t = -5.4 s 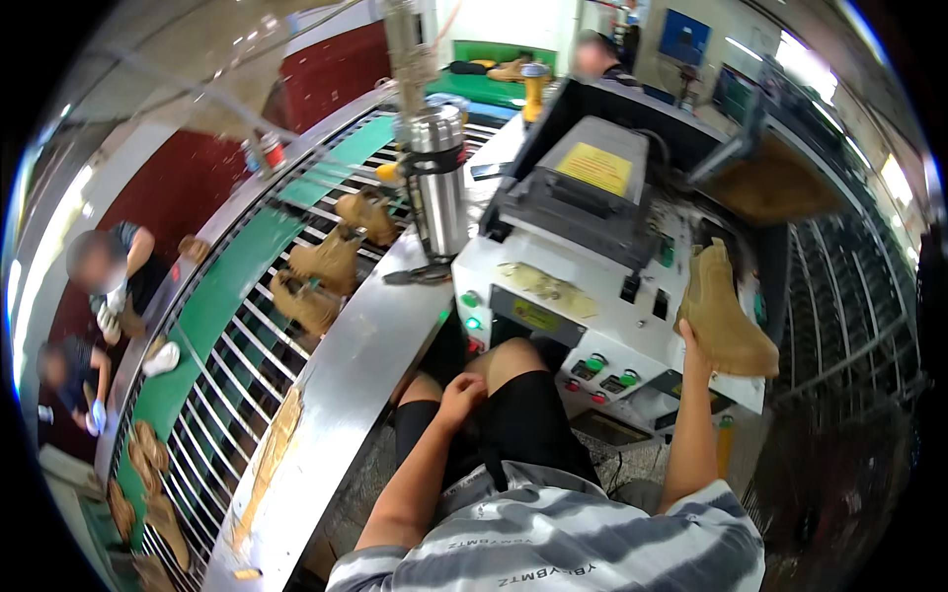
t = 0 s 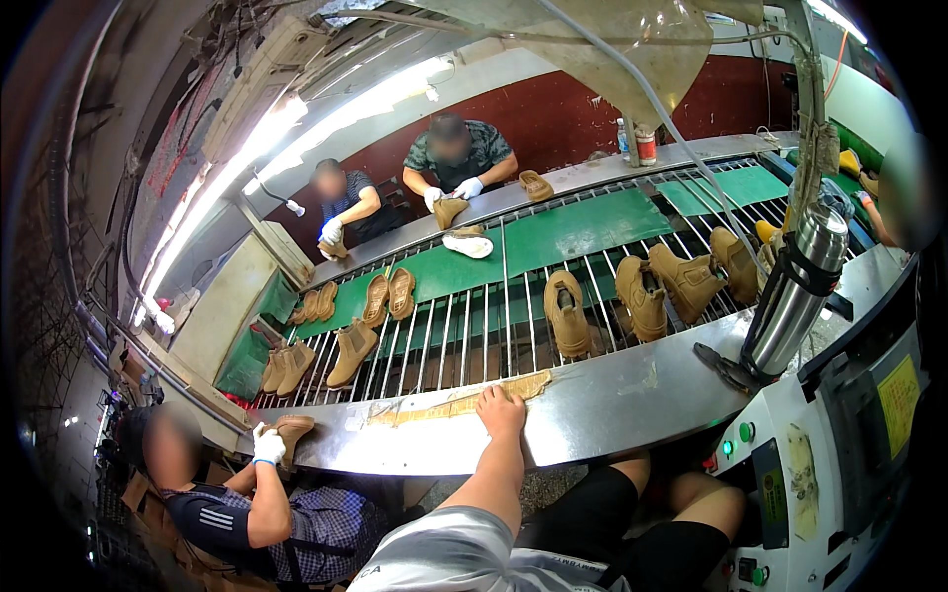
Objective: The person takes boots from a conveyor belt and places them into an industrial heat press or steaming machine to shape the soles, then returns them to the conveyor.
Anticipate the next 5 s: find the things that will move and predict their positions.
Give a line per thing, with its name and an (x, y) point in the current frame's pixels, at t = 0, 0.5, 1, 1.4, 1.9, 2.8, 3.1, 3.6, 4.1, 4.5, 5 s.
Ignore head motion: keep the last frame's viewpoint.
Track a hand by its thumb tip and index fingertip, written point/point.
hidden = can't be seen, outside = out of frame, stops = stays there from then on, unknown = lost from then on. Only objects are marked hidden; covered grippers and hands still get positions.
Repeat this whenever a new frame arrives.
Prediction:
tan strap boot: hidden (885, 405) (885, 405) (885, 405) (891, 413) (607, 361) (519, 375) (543, 338) (540, 334) (532, 318) (540, 317)
left hand: (512, 395)/(499, 389) (506, 399)/(491, 392) (498, 397)/(485, 391) (496, 401)/(485, 393) (507, 404)/(499, 397) (527, 385)/(573, 361) (480, 390)/(490, 377) (572, 365)/(531, 343) (567, 343)/(521, 329) (538, 345)/(513, 316) (507, 369)/(498, 352)

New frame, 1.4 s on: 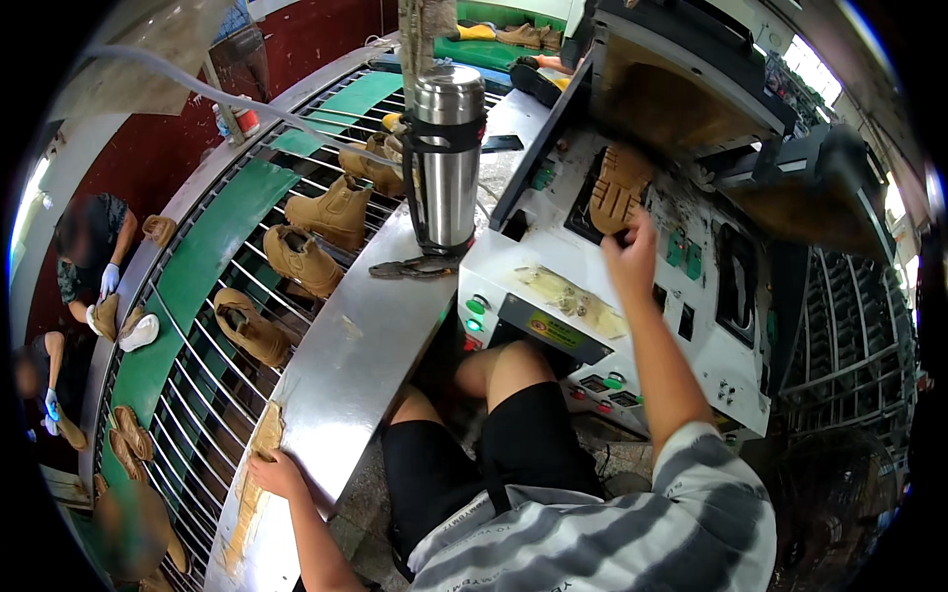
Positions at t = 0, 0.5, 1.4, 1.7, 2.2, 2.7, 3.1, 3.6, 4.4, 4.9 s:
tan strap boot: (619, 188) (634, 195) (301, 358) (258, 421) (245, 373) (241, 369) (226, 360) (232, 351) stops
left hand: (269, 454)/(257, 455) (278, 449)/(268, 448) (261, 443)/(276, 382) (247, 464)/(243, 443) (286, 373)/(242, 384) (269, 355)/(227, 376) (251, 376)/(213, 368) (250, 418)/(232, 411) (263, 511)/(250, 522) (264, 516)/(248, 517)
right hand: (606, 240)/(632, 213) (626, 170)/(671, 148) (382, 374)/(377, 355) (459, 309)/(461, 308) (503, 266)/(506, 271) (502, 265)/(506, 271) (502, 267)/(506, 273) (492, 278)/(496, 277) (498, 400)/(487, 386) (502, 401)/(491, 388)

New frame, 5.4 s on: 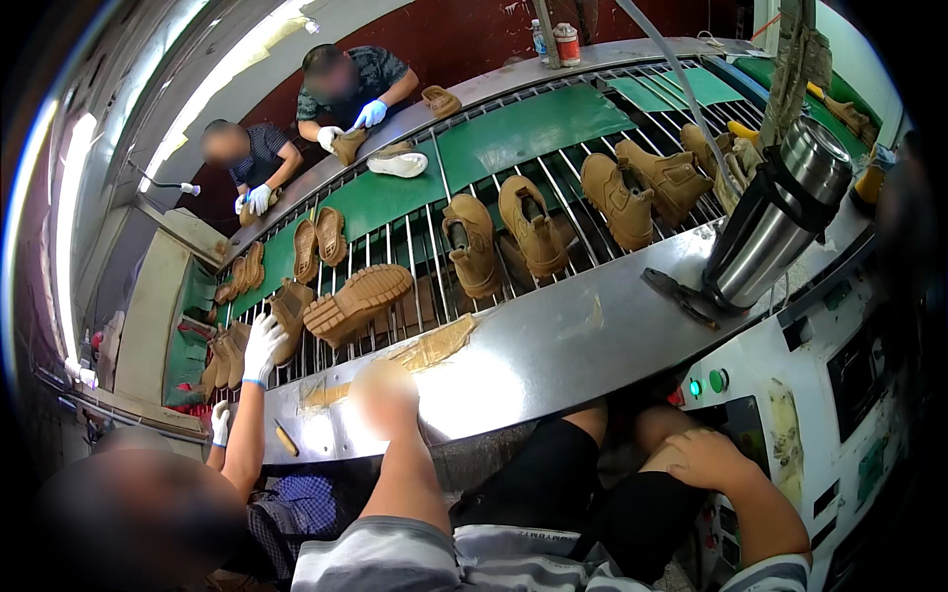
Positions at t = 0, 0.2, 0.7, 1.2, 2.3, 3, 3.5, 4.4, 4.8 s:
tan strap boot: (357, 303) (357, 303) (357, 303) (377, 302) (771, 573) outside outside (796, 584) outside
left hand: (390, 387)/(375, 376) (391, 388)/(377, 376) (367, 350)/(350, 338) (373, 336)/(358, 301) (675, 566)/(683, 563) outside/(685, 586) (720, 577)/(700, 575) outside outside
right hand: (673, 470)/(672, 442) (670, 470)/(670, 441) (666, 461)/(668, 443) (669, 510)/(673, 503) outside/(786, 531) (795, 588)/(803, 542) (804, 587)/(811, 550) outside/(829, 553) unknown

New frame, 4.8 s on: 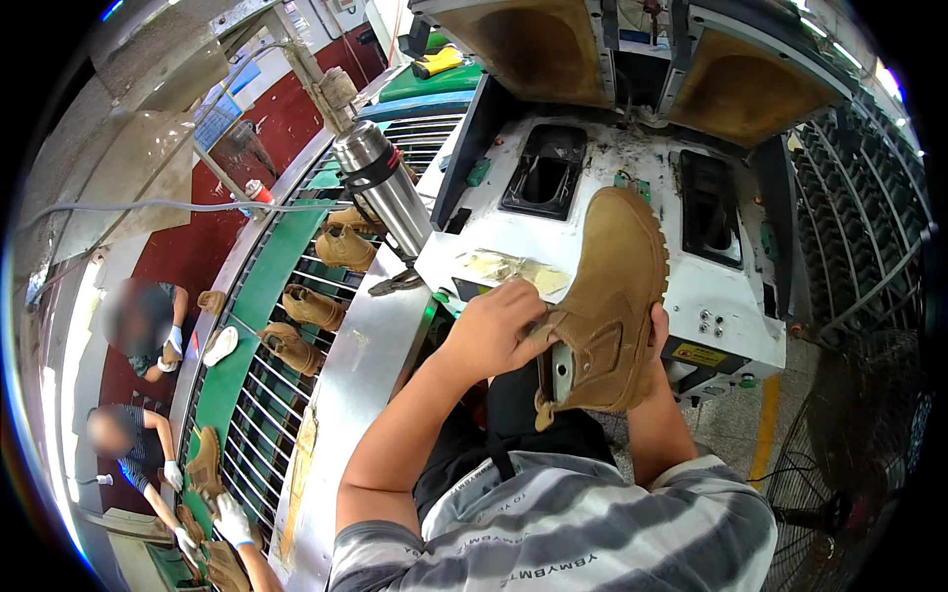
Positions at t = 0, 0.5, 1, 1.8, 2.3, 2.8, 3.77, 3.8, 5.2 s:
tan strap boot: (607, 308) (585, 352) (559, 391) (747, 182) (721, 204) (720, 198) (718, 197) (718, 197) hidden
left hand: (550, 341)/(543, 312) (547, 412)/(542, 392) (559, 423)/(522, 423) (440, 377)/(439, 388) (431, 377)/(434, 388) (429, 376)/(431, 388) (522, 379)/(520, 380) (543, 381)/(540, 380) (237, 447)/(232, 449)
right hand: (661, 300)/(609, 272) (628, 322)/(568, 312) (590, 359)/(528, 370) (741, 152)/(765, 130) (706, 183)/(732, 167) (717, 184)/(729, 174) (749, 278)/(754, 268) (760, 298)/(763, 291) (365, 440)/(369, 436)

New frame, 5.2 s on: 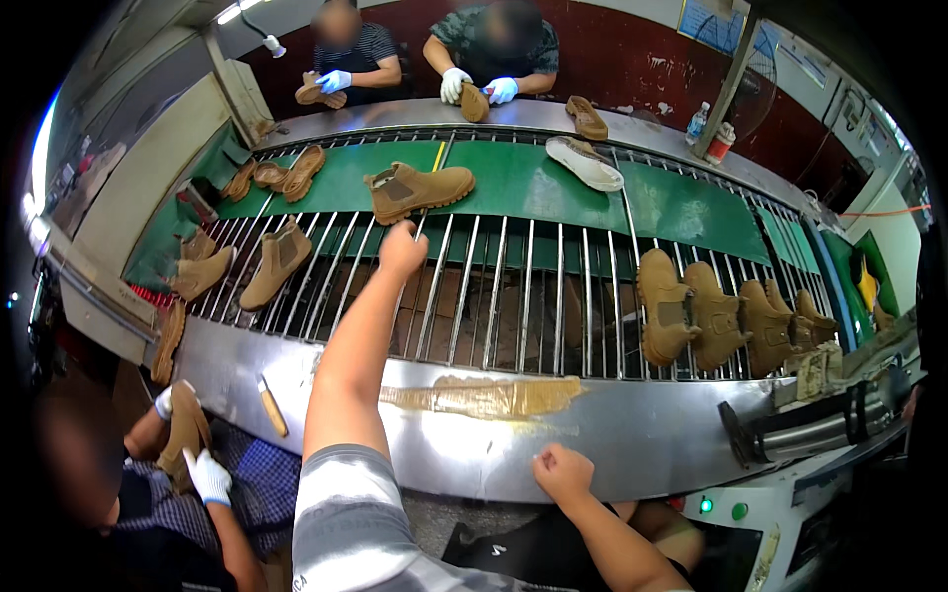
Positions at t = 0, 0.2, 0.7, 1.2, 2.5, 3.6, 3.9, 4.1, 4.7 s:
tan elastic-sided boot: (419, 191) (436, 184) (446, 185) (578, 466) (590, 580) (606, 580) (602, 577) (599, 574) (628, 576)
left hand: (420, 237)/(411, 227) (396, 194)/(385, 178) (403, 207)/(398, 211) (526, 382)/(496, 381) (574, 546)/(538, 537) (569, 552)/(538, 564) (565, 552)/(531, 564) (556, 531)/(534, 550) (574, 528)/(551, 544)
right hand: (537, 460)/(544, 463) (536, 466)/(544, 470) (533, 464)/(541, 469) (588, 464)/(590, 464) (615, 536)/(618, 530) (608, 549)/(622, 551) (600, 541)/(617, 536) (614, 532)/(608, 538) (604, 561)/(592, 571)

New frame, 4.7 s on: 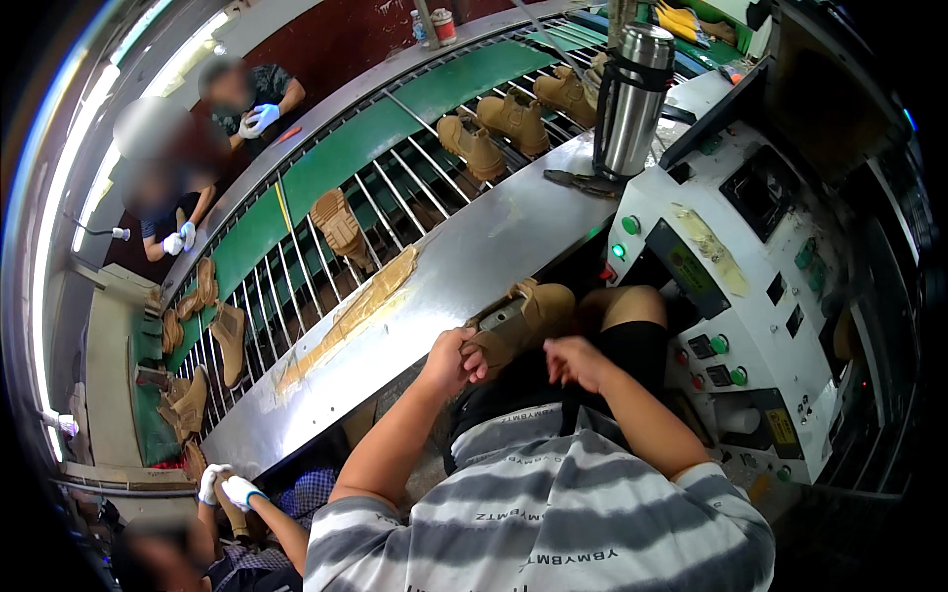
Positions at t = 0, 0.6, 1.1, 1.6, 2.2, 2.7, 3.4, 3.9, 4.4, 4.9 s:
tan strap boot: hidden (856, 314) (856, 314) (856, 314) (856, 314) (856, 314) (856, 314) (856, 314) (858, 314) (883, 390)
tan elastic-sided boot: (515, 323) (632, 246) (801, 115) (763, 151) (736, 124) (749, 122) (800, 129) (869, 191) (869, 191) hidden
left hand: (467, 326)/(460, 351) (524, 313)/(515, 358) (528, 314)/(519, 302) (481, 291)/(475, 292) (476, 289)/(470, 290) (473, 284)/(466, 283) (475, 272)/(472, 267) (603, 199)/(621, 223) (557, 327)/(555, 318) (602, 336)/(611, 318)
right hand: (545, 346)/(549, 362) (645, 279)/(603, 244) (790, 206)/(802, 200) (791, 161)/(819, 166) (759, 170)/(785, 174) (753, 184)/(771, 169) (765, 223)/(781, 205) (843, 347)/(867, 344) (861, 315)/(885, 314) (866, 391)/(876, 401)

